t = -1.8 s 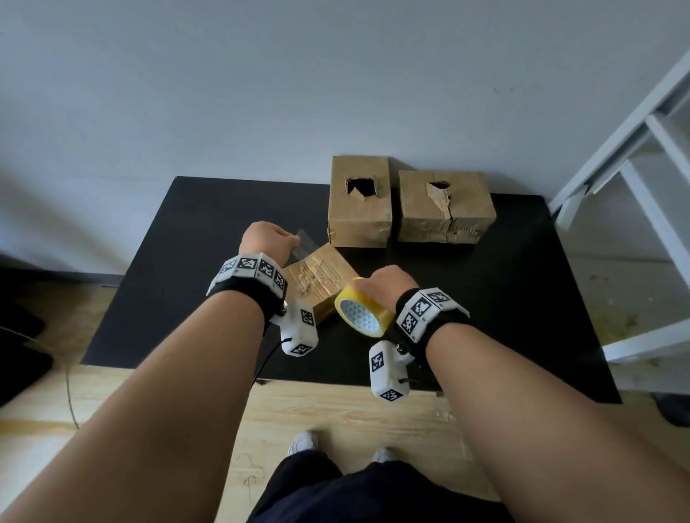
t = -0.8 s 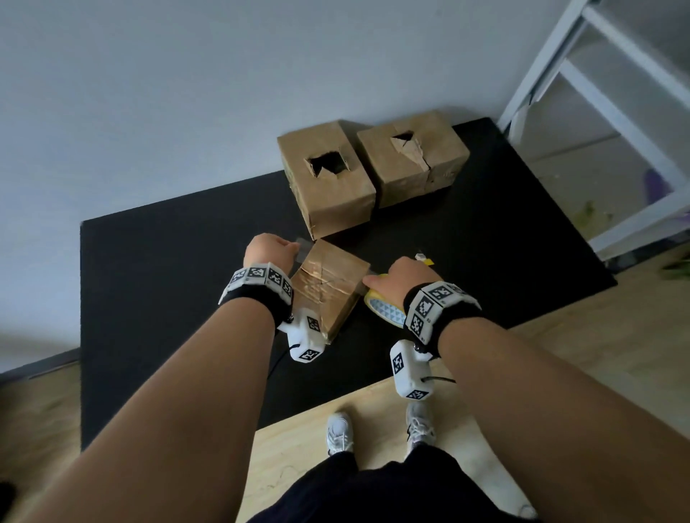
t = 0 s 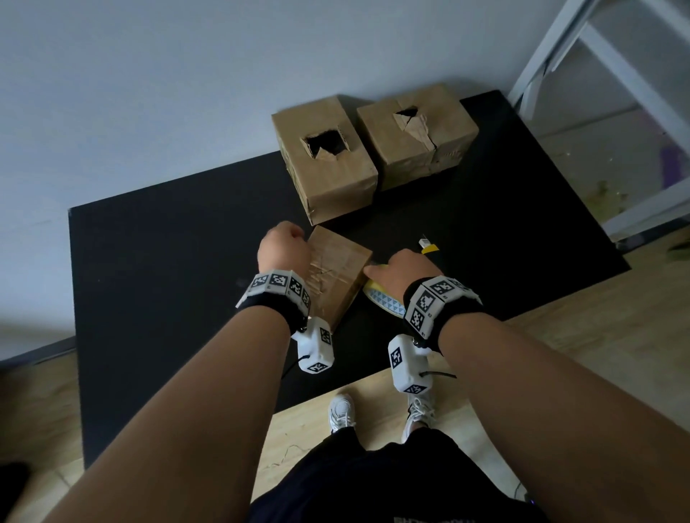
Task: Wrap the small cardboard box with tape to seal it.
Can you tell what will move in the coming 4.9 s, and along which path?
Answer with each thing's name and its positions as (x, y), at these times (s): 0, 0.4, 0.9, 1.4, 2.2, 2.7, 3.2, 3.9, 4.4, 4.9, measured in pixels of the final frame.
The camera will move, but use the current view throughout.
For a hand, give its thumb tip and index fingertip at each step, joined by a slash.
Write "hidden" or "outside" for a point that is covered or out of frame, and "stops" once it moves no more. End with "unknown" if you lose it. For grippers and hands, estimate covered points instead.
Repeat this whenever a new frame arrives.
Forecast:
small cardboard box: (333, 274) (333, 274) (333, 274) (333, 274) (325, 273) (316, 278) (312, 271) (307, 265) (306, 266) (313, 282)
yellow tape roll: (385, 298) (383, 297) (383, 296) (384, 298) (386, 297) (354, 264) (367, 277) (360, 287) (357, 284) (342, 266)
left hand: (294, 237)/(299, 231) (333, 247)/(303, 223) (340, 272)/(330, 242) (353, 302)/(333, 256) (352, 296)/(327, 258) (315, 274)/(307, 241) (297, 267)/(293, 242) (314, 267)/(301, 232) (326, 302)/(292, 234) (314, 289)/(272, 244)
right hand: (366, 266)/(391, 280) (367, 267)/(391, 280) (364, 264)/(388, 277) (366, 267)/(390, 279) (363, 265)/(387, 274) (334, 235)/(350, 258) (345, 243)/(363, 266) (330, 256)/(358, 269) (326, 255)/(355, 266) (307, 235)/(341, 253)

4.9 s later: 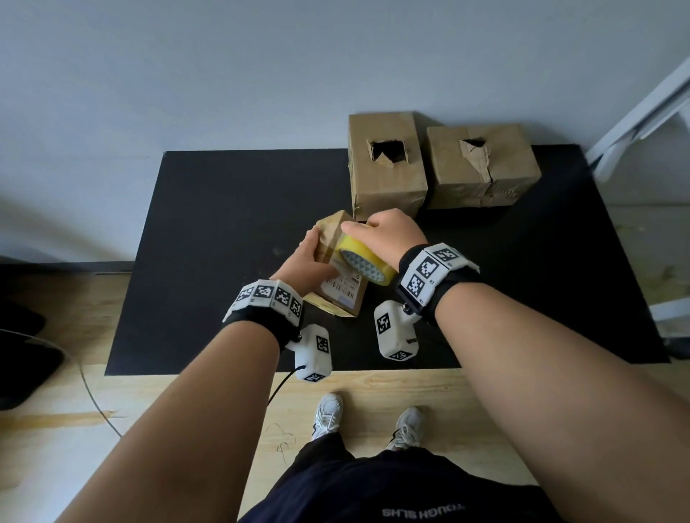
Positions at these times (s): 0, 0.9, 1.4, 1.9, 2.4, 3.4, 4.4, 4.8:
small cardboard box: (337, 266) (343, 263) (339, 259) (338, 259) (333, 260) (333, 258) (335, 252) (337, 250)
yellow tape roll: (367, 258) (400, 303) (377, 292) (377, 296) (379, 300) (379, 302) (375, 253) (383, 284)
left hand: (337, 274)/(313, 224) (333, 267)/(313, 223) (321, 280)/(328, 235) (338, 279)/(346, 240) (351, 286)/(352, 258) (354, 294)/(355, 258) (338, 265)/(333, 247) (322, 256)/(323, 248)
right hand: (345, 221)/(370, 247) (380, 265)/(399, 287) (360, 259)/(375, 279) (359, 265)/(380, 284) (377, 265)/(385, 288) (378, 262)/(385, 287) (359, 222)/(381, 237) (366, 248)/(385, 258)

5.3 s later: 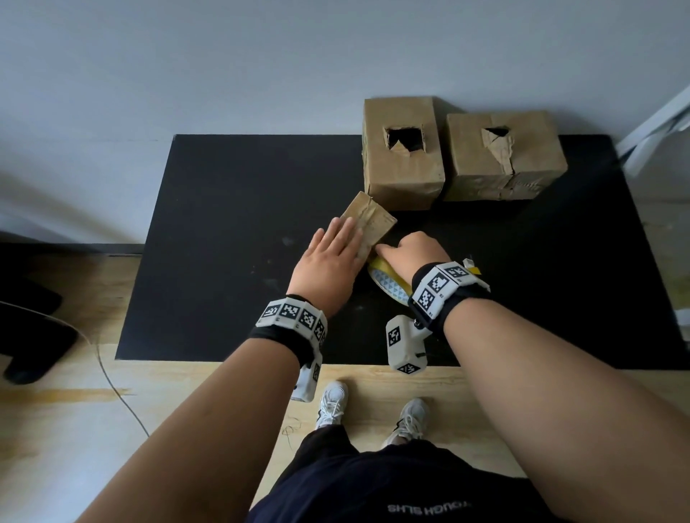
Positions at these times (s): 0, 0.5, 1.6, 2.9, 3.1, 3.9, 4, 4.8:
small cardboard box: (357, 232) (356, 232) (344, 242) (352, 253) stops
yellow tape roll: (389, 279) (385, 276) (391, 267) (385, 297) (386, 295) (379, 305) stops
left hand: (355, 269)/(360, 228) (357, 264)/(358, 225) (324, 247)/(320, 219) (337, 260)/(339, 224) (346, 296)/(339, 230) (345, 305)/(339, 231) (347, 303)/(339, 231) (353, 302)/(347, 248)
right hand: (376, 243)/(395, 263) (383, 242)/(389, 259) (374, 236)/(394, 260) (373, 258)/(392, 276) (370, 260)/(390, 275) (368, 267)/(386, 283) stops

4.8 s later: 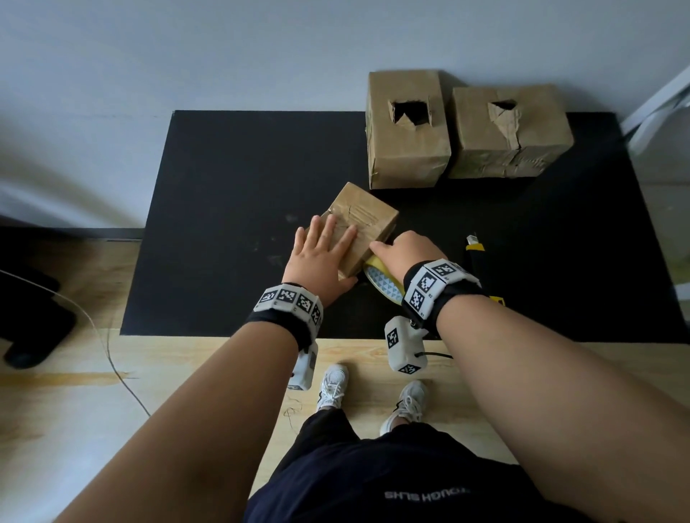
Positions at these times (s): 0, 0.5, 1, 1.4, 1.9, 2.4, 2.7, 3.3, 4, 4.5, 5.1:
small cardboard box: (354, 229) (347, 222) (352, 219) (341, 217) (340, 211) (335, 209) (332, 218) (332, 220) (324, 219) (326, 226) (324, 227)
yellow tape roll: (385, 278) (372, 225) (394, 273) (378, 262) (372, 263) (366, 257) (364, 237) (381, 261) (374, 270) stops
left hand: (358, 277)/(353, 222) (342, 243)/(336, 204) (328, 231)/(329, 205) (315, 226)/(315, 213) (329, 233)/(327, 197) (338, 249)/(317, 196) (328, 236)/(307, 197) (311, 232)/(302, 205) (299, 230)/(291, 212) (313, 251)/(310, 213) (330, 255)/(334, 226)
right hand: (375, 241)/(393, 263) (355, 186)/(370, 211) (366, 235)/(389, 256) (358, 231)/(380, 250) (354, 229)/(375, 249) (344, 225)/(366, 243) (343, 201)/(367, 227) (356, 231)/(376, 253) (353, 243)/(375, 255) (348, 240)/(372, 255) (347, 241)/(373, 255)

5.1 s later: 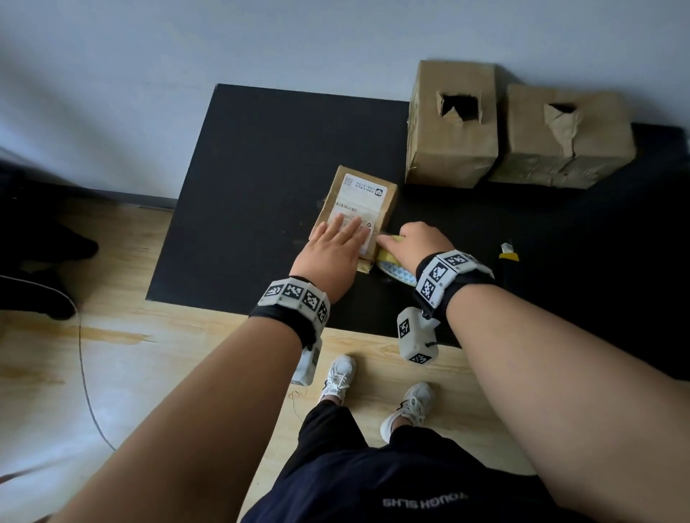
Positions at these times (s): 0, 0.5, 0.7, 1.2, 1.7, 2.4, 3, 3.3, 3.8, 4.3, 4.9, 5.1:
small cardboard box: (356, 217) (357, 218) (357, 216) (366, 214) (360, 205) (362, 206) (349, 201) (341, 196) (345, 200) stops
yellow tape roll: (397, 264) (398, 265) (399, 266) (410, 247) (386, 231) (403, 264) (372, 257) (368, 256) (375, 244) (377, 233) (405, 257) (393, 253)
left hand: (358, 247)/(366, 217) (363, 253)/(356, 218) (377, 263)/(361, 228) (369, 245)/(355, 215) (345, 229)/(340, 209) (336, 224)/(337, 209) (316, 231)/(326, 191) (345, 228)/(334, 197) (341, 223)/(327, 194) (330, 219)/(326, 195) (320, 210)/(323, 190) (312, 212)/(318, 191)
right hand: (376, 234)/(402, 252) (377, 237)/(401, 255) (381, 236)/(403, 255) (387, 201)/(404, 228) (365, 194)/(377, 212) (380, 232)/(402, 254) (357, 230)/(373, 246) (352, 226)/(370, 246) (356, 216)/(377, 238) (358, 208)/(392, 228) (377, 224)/(409, 244) (368, 223)/(398, 242)

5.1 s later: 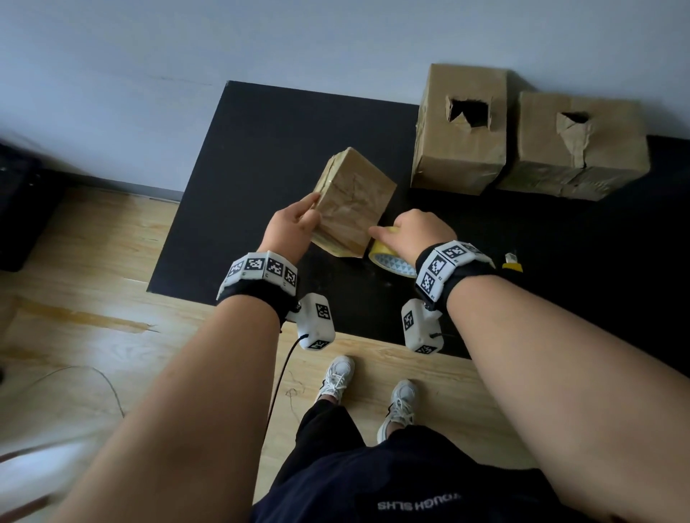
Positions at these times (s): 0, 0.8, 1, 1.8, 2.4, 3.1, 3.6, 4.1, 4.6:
small cardboard box: (350, 203) (329, 199) (328, 199) (331, 203) (334, 213) stops
yellow tape roll: (392, 258) (361, 243) (362, 244) (380, 243) (396, 241) (409, 237) stops
yellow and black utility knife: (515, 279) (515, 279) (515, 279) (515, 279) (515, 279) (525, 294) (523, 290) (485, 235) (404, 246)
left hand: (313, 213)/(320, 191) (322, 233)/(317, 203) (322, 225)/(319, 202) (335, 229)/(332, 202) (355, 229)/(347, 217) (411, 237)/(412, 204) (409, 235)/(409, 206) (358, 231)/(362, 196) (328, 253)/(343, 216)
right hand: (369, 226)/(399, 246) (343, 217)/(367, 234) (339, 216)/(364, 231) (369, 226)/(379, 238) (379, 226)/(395, 232) (507, 285)/(527, 267) (499, 289)/(519, 265) (468, 229)/(465, 227) (401, 237)/(404, 237)

